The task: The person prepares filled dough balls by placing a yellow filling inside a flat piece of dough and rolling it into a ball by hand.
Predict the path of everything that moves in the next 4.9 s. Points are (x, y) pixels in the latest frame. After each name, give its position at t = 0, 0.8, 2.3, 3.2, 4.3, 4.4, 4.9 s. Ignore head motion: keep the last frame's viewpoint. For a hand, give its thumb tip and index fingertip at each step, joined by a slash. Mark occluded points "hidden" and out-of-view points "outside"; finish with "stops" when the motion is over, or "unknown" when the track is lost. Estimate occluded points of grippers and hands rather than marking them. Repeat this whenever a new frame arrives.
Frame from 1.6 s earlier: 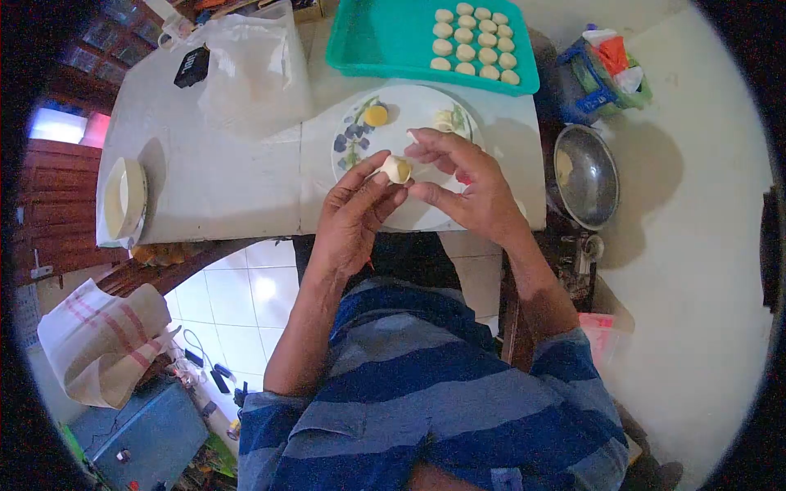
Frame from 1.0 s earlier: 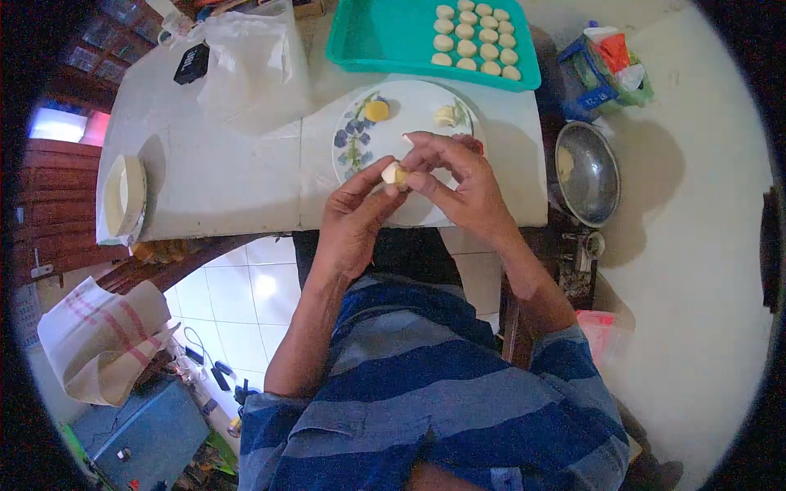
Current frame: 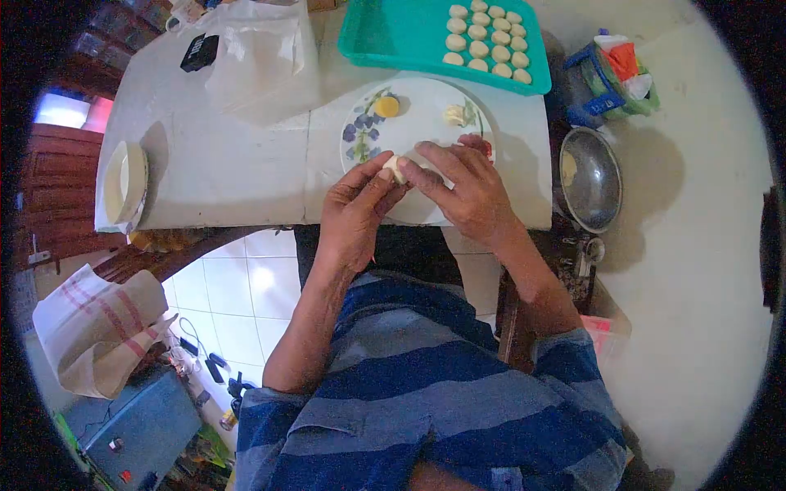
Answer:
dough ball with yellow filling: (394, 169) (395, 170) (405, 178) (407, 175) (334, 251) (324, 267) (309, 312)
left hand: (384, 170)/(392, 156) (387, 172)/(391, 157) (402, 186)/(401, 164) (391, 175)/(401, 160) (333, 265)/(308, 237) (307, 274)/(312, 249) (300, 309)/(302, 283)
right hand: (435, 188)/(402, 163) (423, 197)/(399, 164) (422, 184)/(414, 161) (414, 186)/(412, 168) (332, 264)/(325, 204) (324, 280)/(300, 233) (310, 334)/(272, 294)

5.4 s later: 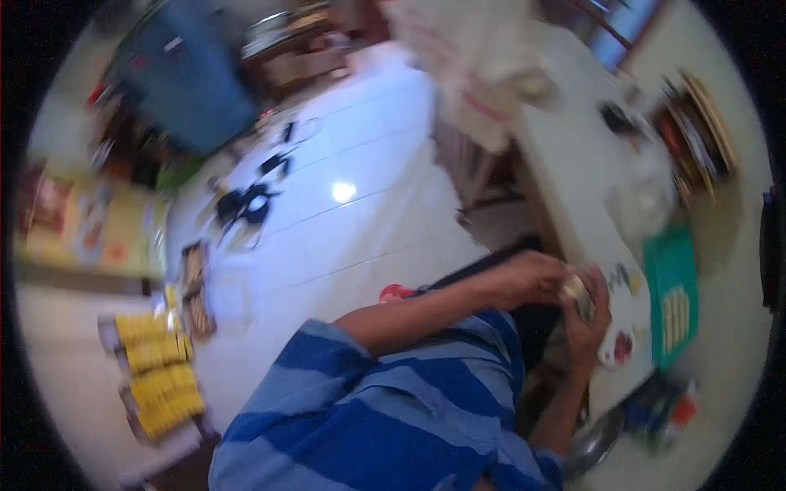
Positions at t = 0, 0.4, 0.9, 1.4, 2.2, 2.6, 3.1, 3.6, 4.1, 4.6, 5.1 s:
dough ball with yellow filling: (574, 288) (608, 289) (624, 297) stops
left hand: (565, 274)/(575, 276) (608, 274)/(610, 280) (623, 284)/(623, 291) (626, 285)/(626, 285) (622, 286)/(621, 288) (622, 291)/(621, 291) (621, 293)/(621, 292) (625, 282)/(623, 287) (622, 279)/(623, 284) (622, 281)/(621, 284) (619, 289)/(620, 291)
right hand: (563, 295)/(579, 275) (599, 311)/(621, 296) (618, 305)/(638, 293) (613, 305)/(637, 285) (626, 300)/(645, 289) (630, 301)/(644, 292) (625, 305)/(643, 293) (618, 304)/(639, 290) (622, 301)/(632, 296) (627, 307)/(632, 297) (620, 308)/(625, 303)

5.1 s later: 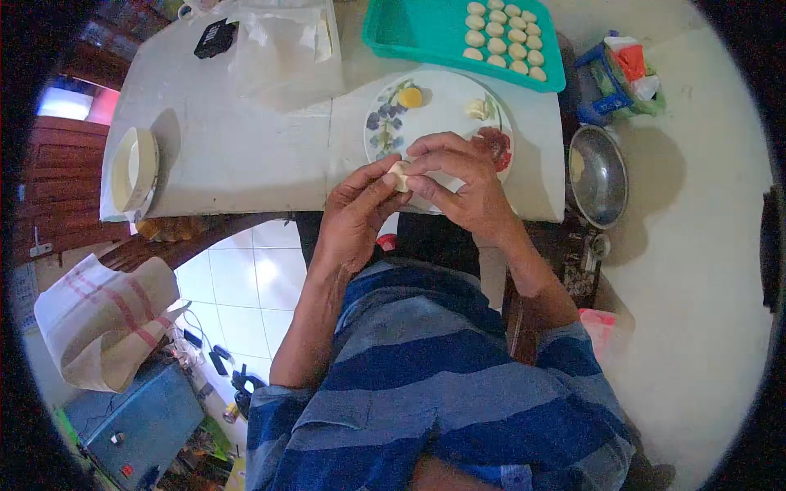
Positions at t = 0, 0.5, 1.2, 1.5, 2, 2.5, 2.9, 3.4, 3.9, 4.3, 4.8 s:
dough ball with yellow filling: (399, 176) (402, 176) (405, 175) (405, 175) (405, 176) (403, 171) (401, 182) (403, 183) (410, 191) stops
right hand: (413, 186)/(411, 172) (400, 197)/(399, 152) (407, 177)/(402, 140) (405, 173)/(406, 143) (408, 177)/(408, 146) (412, 187)/(405, 161) (404, 200)/(396, 144) (408, 203)/(399, 154) (416, 205)/(407, 157) (412, 210)/(404, 162) (417, 216)/(410, 156)

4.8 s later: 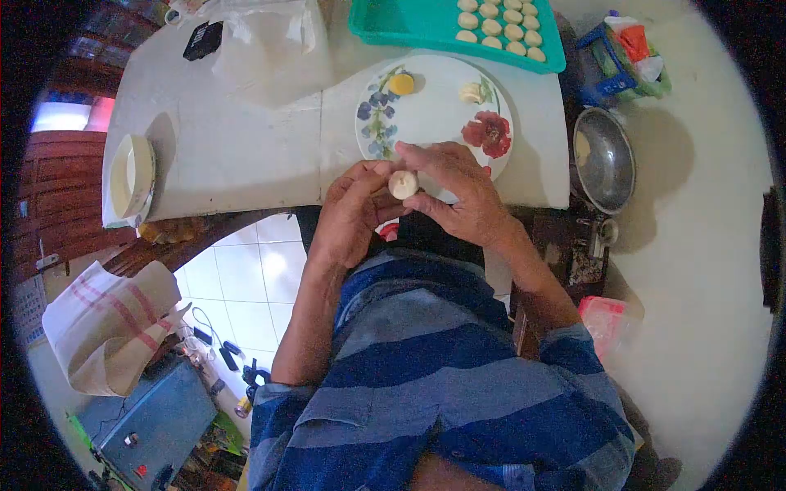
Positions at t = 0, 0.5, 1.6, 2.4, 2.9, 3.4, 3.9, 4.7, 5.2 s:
dough ball with yellow filling: (403, 184) (398, 186) (402, 171) (404, 180) (408, 197) (417, 158) outside outside outside
left hand: (385, 171)/(393, 164) (384, 173)/(391, 161) (397, 174)/(397, 158) (392, 184)/(394, 163) (398, 199)/(397, 171) (400, 164)/(396, 136) (324, 125)/(316, 113) (325, 123)/(318, 110) (323, 117)/(316, 109)
right hand: (410, 208)/(399, 146) (407, 204)/(392, 144) (416, 179)/(417, 162) (422, 203)/(422, 180) (417, 214)/(416, 171) (416, 185)/(419, 139) outside outside (485, 63)/(477, 46)

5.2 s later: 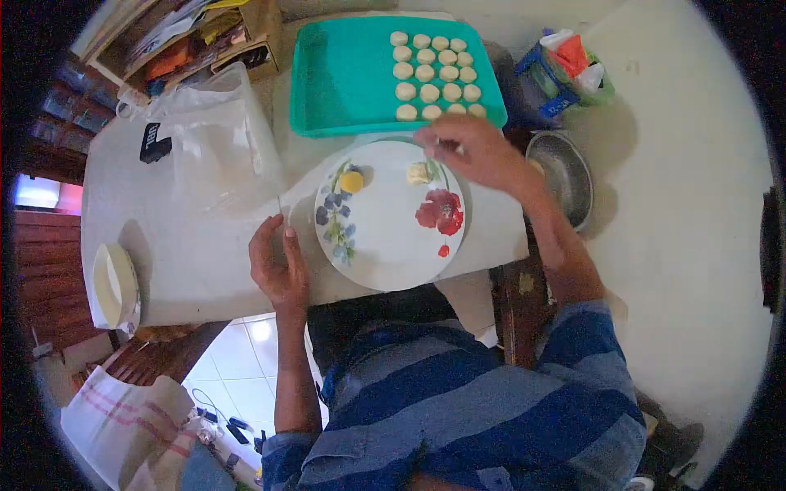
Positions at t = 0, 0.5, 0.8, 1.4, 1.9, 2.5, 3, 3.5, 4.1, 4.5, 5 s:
pale lump of dough: (419, 173) (418, 178) (390, 253) (391, 268) (387, 265) (388, 274) (368, 258) (379, 248) (382, 263) (384, 269) (380, 255)
left hand: (286, 230)/(277, 221) (333, 242)/(324, 227) (388, 257)/(386, 239) (376, 262)/(378, 252) (386, 267)/(387, 252) (398, 280)/(399, 265) (375, 266)/(374, 255) (371, 259)/(374, 243) (388, 266)/(388, 251) (395, 272)/(395, 262) (375, 258)/(375, 241)
right hand: (427, 151)/(417, 133) (425, 187)/(422, 173) (404, 258)/(406, 246) (393, 285)/(383, 258) (405, 281)/(395, 264) (415, 282)/(402, 277) (431, 212)/(427, 196) (397, 265)/(388, 233) (403, 275)/(388, 261) (412, 275)/(403, 266) (440, 213)/(435, 195)

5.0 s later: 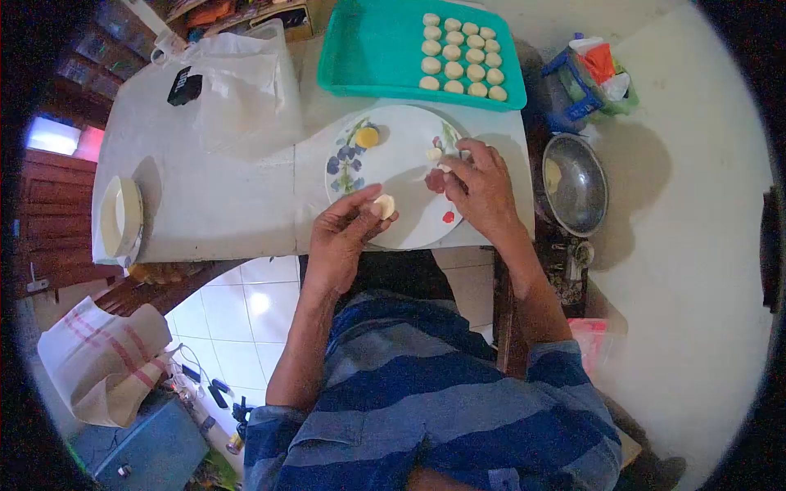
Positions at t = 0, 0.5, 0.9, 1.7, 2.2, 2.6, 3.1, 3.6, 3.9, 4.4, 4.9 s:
pale lump of dough: (383, 206) (387, 206) (395, 191) stops
left hand: (377, 205)/(380, 192) (375, 204)/(376, 191) (390, 221)/(382, 193) (397, 223)/(390, 187) (389, 213)/(384, 177) (386, 215)/(378, 176) (383, 217)/(376, 179) (391, 222)/(390, 185) (392, 221)/(392, 185) (389, 220)/(389, 184) (388, 208)/(389, 177)
right hand: (449, 179)/(447, 160) (388, 216)/(385, 200) (404, 204)/(397, 183) (420, 209)/(402, 185) (414, 207)/(400, 184) (413, 205)/(394, 183) (403, 218)/(391, 192) (410, 221)/(405, 194) (413, 217)/(407, 189) (414, 212)/(403, 184) (411, 208)/(408, 183)

